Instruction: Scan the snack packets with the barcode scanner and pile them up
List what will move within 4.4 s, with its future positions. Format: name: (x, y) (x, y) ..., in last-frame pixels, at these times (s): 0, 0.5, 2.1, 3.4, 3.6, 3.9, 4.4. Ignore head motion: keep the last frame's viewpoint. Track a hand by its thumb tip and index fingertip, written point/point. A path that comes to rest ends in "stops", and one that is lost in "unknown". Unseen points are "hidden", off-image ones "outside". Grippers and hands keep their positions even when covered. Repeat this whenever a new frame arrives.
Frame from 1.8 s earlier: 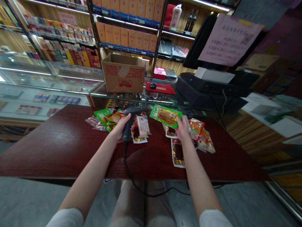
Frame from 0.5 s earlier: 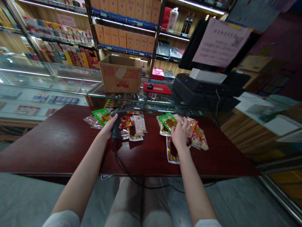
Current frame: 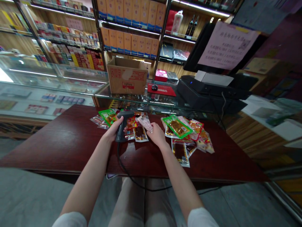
black barcode scanner: (122, 124) (129, 128) (129, 127) (122, 124) (122, 125) (124, 125) (151, 130)
pale pink snack bar packet: (146, 123) (149, 124) (187, 122) stops
pale pink snack bar packet: hidden hidden (157, 124) (181, 124) stops
white-edged packet of dark snack: (140, 132) (140, 132) (140, 132) (140, 132) (142, 129) (159, 119) (175, 116)
left hand: (124, 116)/(129, 121) (133, 121)/(135, 128) (131, 119)/(135, 125) (124, 116)/(127, 121) (124, 117)/(128, 122) (126, 117)/(131, 122) (157, 124)/(157, 130)
right hand: (148, 131)/(149, 126) (156, 131)/(153, 124) (163, 130)/(163, 125) (147, 132)/(152, 126) (140, 135)/(146, 131) (158, 126)/(161, 120) (177, 120)/(173, 117)

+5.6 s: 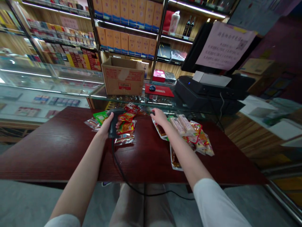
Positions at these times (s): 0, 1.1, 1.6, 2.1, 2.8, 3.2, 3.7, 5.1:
black barcode scanner: (114, 121) (114, 122) (114, 123) (110, 122) (130, 130) (130, 131) (117, 124) (112, 125)
white-edged packet of dark snack: (160, 128) (150, 128) (164, 135) stops
red-orange snack packet: hidden (126, 127) (126, 127) (127, 127) (148, 122) (151, 121) (197, 122) (196, 126)
left hand: (114, 112)/(120, 118) (114, 112)/(120, 119) (114, 113)/(120, 120) (110, 112)/(116, 118) (132, 124)/(137, 129) (133, 125)/(137, 130) (118, 115)/(123, 122) (114, 116)/(120, 123)
right hand: (152, 114)/(152, 112) (144, 128)/(146, 122) (159, 136)/(157, 132) (129, 129)/(134, 129) (152, 123)/(153, 124) (155, 122)/(158, 124) (204, 122)/(205, 116) (137, 127)/(138, 127)

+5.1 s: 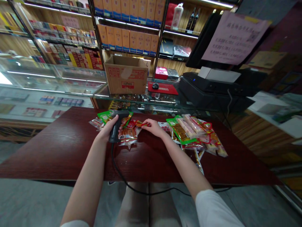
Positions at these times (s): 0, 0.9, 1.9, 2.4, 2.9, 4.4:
black barcode scanner: (117, 125) (123, 126) (134, 131) (138, 133) stops
red-orange snack packet: (137, 124) (157, 117) (168, 116) (175, 124) (167, 126) (184, 122)
red-orange snack packet: hidden (155, 127) (153, 137) stops
left hand: (119, 115)/(124, 122) (126, 118)/(131, 124) (136, 124)/(141, 129) (141, 127)/(145, 133) (144, 129)/(148, 137) (146, 126)/(147, 131)
right hand: (141, 127)/(143, 127) (162, 117)/(163, 118) (177, 114)/(179, 114) (188, 116)/(184, 122) (177, 120)/(176, 125) (188, 131)/(185, 129)

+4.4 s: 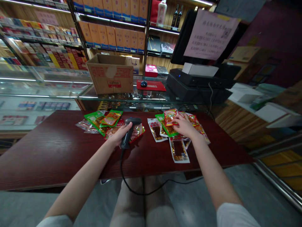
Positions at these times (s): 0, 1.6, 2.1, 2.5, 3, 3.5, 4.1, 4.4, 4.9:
black barcode scanner: (128, 131) (125, 149) (146, 160) (114, 133) (115, 131) (114, 139) (137, 144) (135, 143) (123, 138)
red-orange snack packet: (171, 117) (165, 120) stops
red-orange snack packet: (138, 132) (147, 146) (176, 147) (197, 119) hidden hidden hidden hidden hidden
clear and red snack packet: (112, 132) (112, 132) (112, 132) (112, 132) (112, 132) (144, 130) (165, 123) (179, 117) (187, 119)
left hand: (134, 123)/(135, 128) (130, 139)/(130, 142) (156, 152)/(152, 159) (122, 127)/(119, 130) (123, 126)/(121, 129) (121, 133)/(119, 134) (144, 139)/(143, 145) (143, 137)/(141, 141) (127, 128)/(129, 133)
right hand: (175, 124)/(172, 123) (140, 135)/(142, 131) (162, 129)/(161, 123) (187, 112)/(190, 110) (160, 119)/(160, 115) (149, 129)/(151, 127) (164, 131)/(168, 128) (181, 120)/(184, 117) (180, 120)/(179, 115)

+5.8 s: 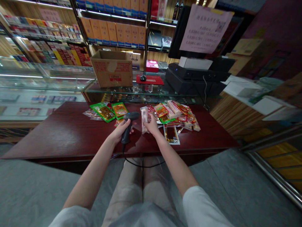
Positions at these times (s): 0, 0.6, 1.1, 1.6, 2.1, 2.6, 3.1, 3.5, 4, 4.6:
black barcode scanner: (128, 125) (127, 124) (112, 120) (102, 119) (103, 120) (109, 120) (124, 120) (131, 121) (138, 121) (123, 120)
pale pink snack bar packet: (144, 119) (153, 118) (163, 107) (143, 122) stops
small orange snack packet: (120, 110) (120, 110) (120, 110) (117, 108) (127, 106) (139, 106) (155, 103) (160, 111) (151, 111) (142, 110)
left hand: (132, 118)/(132, 122) (132, 116)/(132, 119) (113, 112)/(117, 116) (101, 111)/(108, 114) (102, 112)/(108, 115) (110, 111)/(116, 116) (128, 112)/(130, 117) (135, 115)/(136, 120) (142, 117)/(142, 122) (125, 114)/(127, 120)
right hand: (144, 123)/(146, 114) (152, 120)/(155, 108) (159, 108)/(155, 107) (116, 114)/(126, 110) (134, 113)/(138, 110) (146, 111)/(148, 110) (155, 110)/(154, 108) (151, 109)/(147, 110) unknown

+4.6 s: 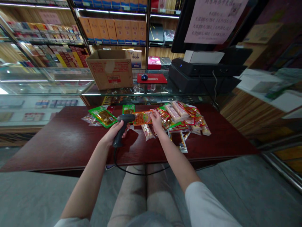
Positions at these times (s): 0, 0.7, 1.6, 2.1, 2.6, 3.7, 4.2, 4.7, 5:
black barcode scanner: (122, 127) (119, 121) (112, 121) (119, 123) (127, 125) (122, 123) (117, 126) (127, 129) (131, 131)
small orange snack packet: (143, 118) (157, 113) hidden hidden hidden hidden hidden hidden hidden
green snack packet: (128, 112) (128, 112) (128, 113) (146, 102) (142, 105) (153, 116) stops
red-orange snack packet: (117, 128) (117, 128) (117, 128) (117, 128) (117, 128) (126, 125) (138, 112) (157, 116) (158, 121)
left hand: (124, 120)/(127, 126) (124, 115)/(124, 117) (113, 114)/(116, 117) (124, 117)/(127, 121) (128, 116)/(134, 121) (124, 112)/(127, 116) (120, 118)/(122, 120) (130, 122)/(132, 125) (136, 126)/(135, 129)
right hand: (151, 114)/(150, 110) (162, 109)/(159, 108) (132, 114)/(135, 112) (153, 106)/(155, 103) (148, 108)/(147, 109) (132, 122)/(135, 118) (144, 108)/(146, 105) (161, 109)/(157, 108) (165, 107)/(159, 108)

